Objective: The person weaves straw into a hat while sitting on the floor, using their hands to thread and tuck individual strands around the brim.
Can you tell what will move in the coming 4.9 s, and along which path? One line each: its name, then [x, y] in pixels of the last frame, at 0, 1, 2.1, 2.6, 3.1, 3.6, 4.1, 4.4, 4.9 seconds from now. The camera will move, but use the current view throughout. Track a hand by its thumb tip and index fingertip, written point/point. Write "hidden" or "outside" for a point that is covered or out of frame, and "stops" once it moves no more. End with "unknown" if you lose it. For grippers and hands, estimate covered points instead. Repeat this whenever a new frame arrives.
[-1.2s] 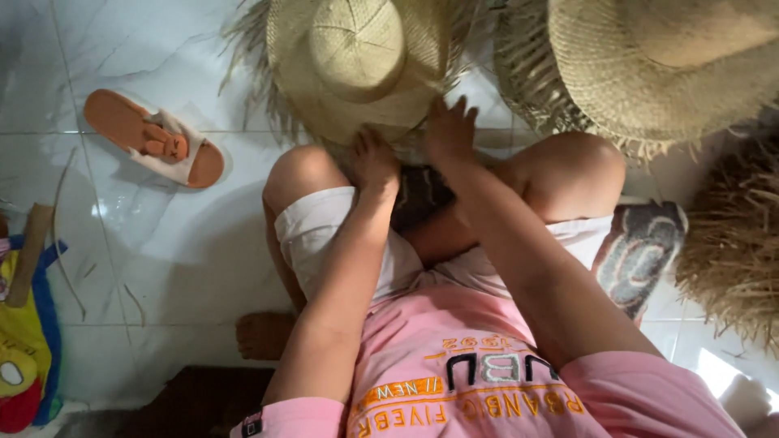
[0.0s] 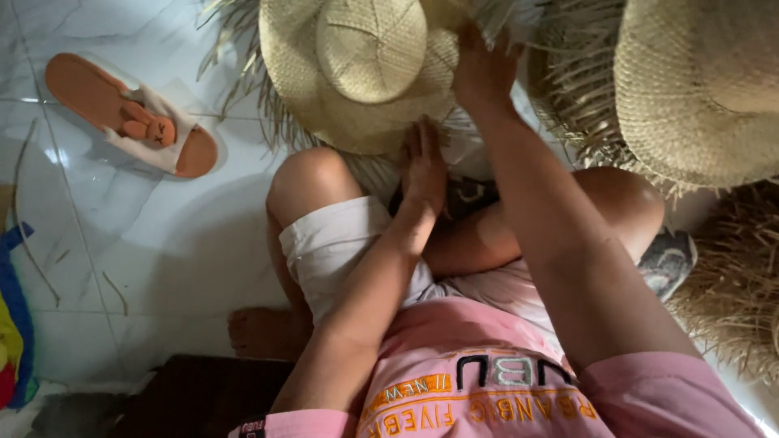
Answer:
woven straw hat with fringed brim: [369, 55] outside [372, 64] [380, 42] [375, 55] [370, 67] [395, 27] [387, 23] [373, 48]
left hand: [441, 159]/[429, 122] [440, 119]/[435, 96] [416, 164]/[405, 139] [442, 151]/[442, 126] [433, 155]/[430, 125] [431, 169]/[429, 137] [405, 134]/[378, 111] [437, 144]/[435, 118] [427, 150]/[421, 119]
right hand: [467, 70]/[463, 24] [463, 97]/[460, 73] [468, 115]/[466, 68] [454, 150]/[446, 123] [469, 124]/[467, 83] [473, 92]/[463, 40] [463, 118]/[471, 100] [455, 131]/[451, 115] [467, 118]/[468, 67]

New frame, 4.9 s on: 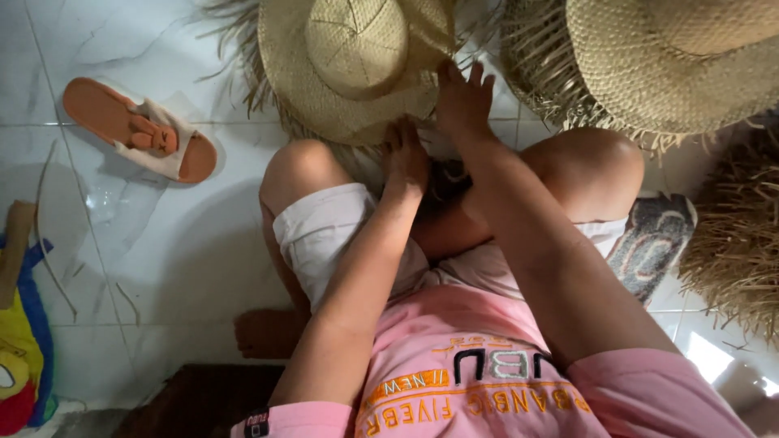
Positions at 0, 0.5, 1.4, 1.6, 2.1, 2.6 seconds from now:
woven straw hat with fringed brim: [357, 54] [355, 63] [365, 19] [364, 29] [364, 55] [382, 36]
left hand: [416, 145]/[407, 116] [419, 160]/[415, 128] [420, 133]/[417, 103] [414, 129]/[412, 104] [415, 145]/[412, 118] [394, 136]/[378, 111]
right hand: [449, 109]/[444, 62] [455, 69]/[439, 36] [432, 107]/[434, 91] [439, 98]/[439, 75] [454, 63]/[448, 32] [452, 98]/[454, 70]

